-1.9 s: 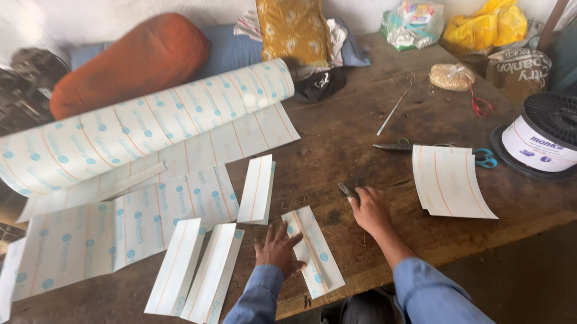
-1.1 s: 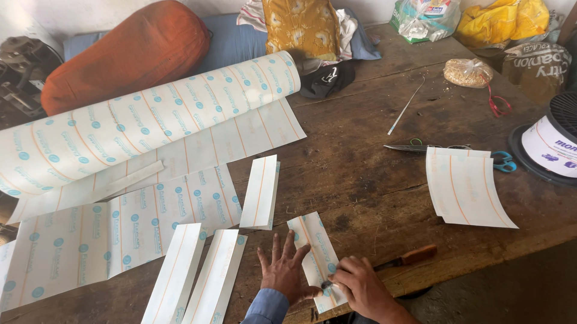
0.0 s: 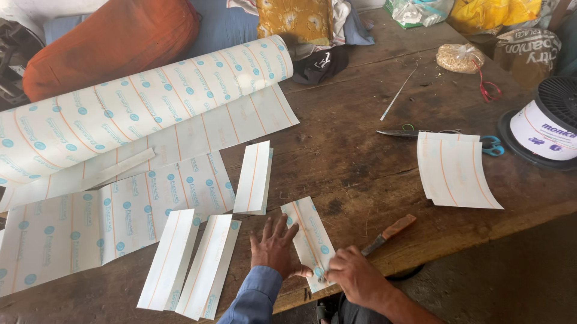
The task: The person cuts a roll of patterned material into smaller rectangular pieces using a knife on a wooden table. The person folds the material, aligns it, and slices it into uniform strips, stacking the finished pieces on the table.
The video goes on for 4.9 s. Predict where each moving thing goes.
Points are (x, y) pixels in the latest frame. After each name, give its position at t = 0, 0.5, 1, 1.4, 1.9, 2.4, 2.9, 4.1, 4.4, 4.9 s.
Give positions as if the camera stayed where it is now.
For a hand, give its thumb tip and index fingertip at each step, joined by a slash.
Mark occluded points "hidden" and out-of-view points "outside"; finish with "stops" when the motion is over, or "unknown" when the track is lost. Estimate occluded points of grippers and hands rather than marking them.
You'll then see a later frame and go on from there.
wooden-handled knife: (371, 247) (374, 199) (370, 202) stops
folded patterned paper piece: (311, 243) (324, 276) (309, 255) (303, 250) (297, 251) (300, 248) (300, 248) (299, 247) stops
left hand: (311, 281)/(296, 225) (317, 298)/(317, 268) (305, 258)/(278, 229) (315, 272)/(297, 244) (293, 254)/(276, 229) (305, 261)/(279, 227) (307, 264)/(284, 230) stops
right hand: (334, 277)/(329, 278) (349, 231)/(343, 223) (318, 258)/(316, 242) (305, 233)/(299, 229) (296, 246)/(287, 234) (295, 232)/(282, 218) (291, 232)/(280, 216) (289, 230)/(280, 215) (286, 227)/(281, 217) (304, 247)/(307, 245)

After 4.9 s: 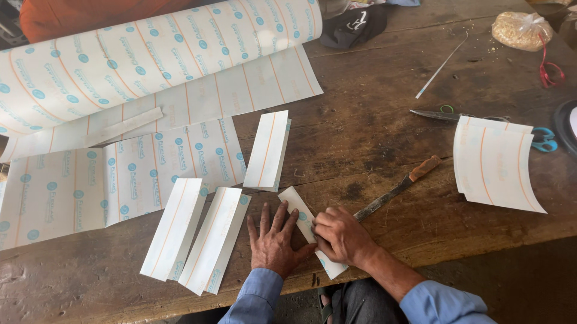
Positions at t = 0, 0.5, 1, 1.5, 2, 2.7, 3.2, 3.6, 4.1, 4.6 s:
wooden-handled knife: (397, 190) (397, 190) (394, 201) (397, 241) (385, 227) (370, 207) (401, 261) (403, 210) (392, 191) (412, 190)
folded patterned paper piece: (312, 231) (323, 245) (326, 282) (331, 278) (317, 244) (323, 262) (335, 276) (344, 296) (333, 277) (396, 224)
left hand: (319, 250)/(295, 213) (320, 253)/(296, 215) (314, 255)/(309, 218) (324, 278)/(310, 216) (322, 278)/(307, 215) (323, 277)/(307, 212) (324, 282)/(310, 215) (325, 283)/(329, 232) (334, 264)/(327, 231) (299, 192)/(288, 161)
right hand: (316, 237)/(319, 235) (350, 288)/(351, 282) (361, 264)/(357, 232) (352, 271)/(350, 267) (320, 222)/(323, 223) (325, 228)/(320, 224) (350, 299)/(349, 294) (358, 234)/(351, 229) (400, 203)/(406, 192) (409, 199)/(421, 198)

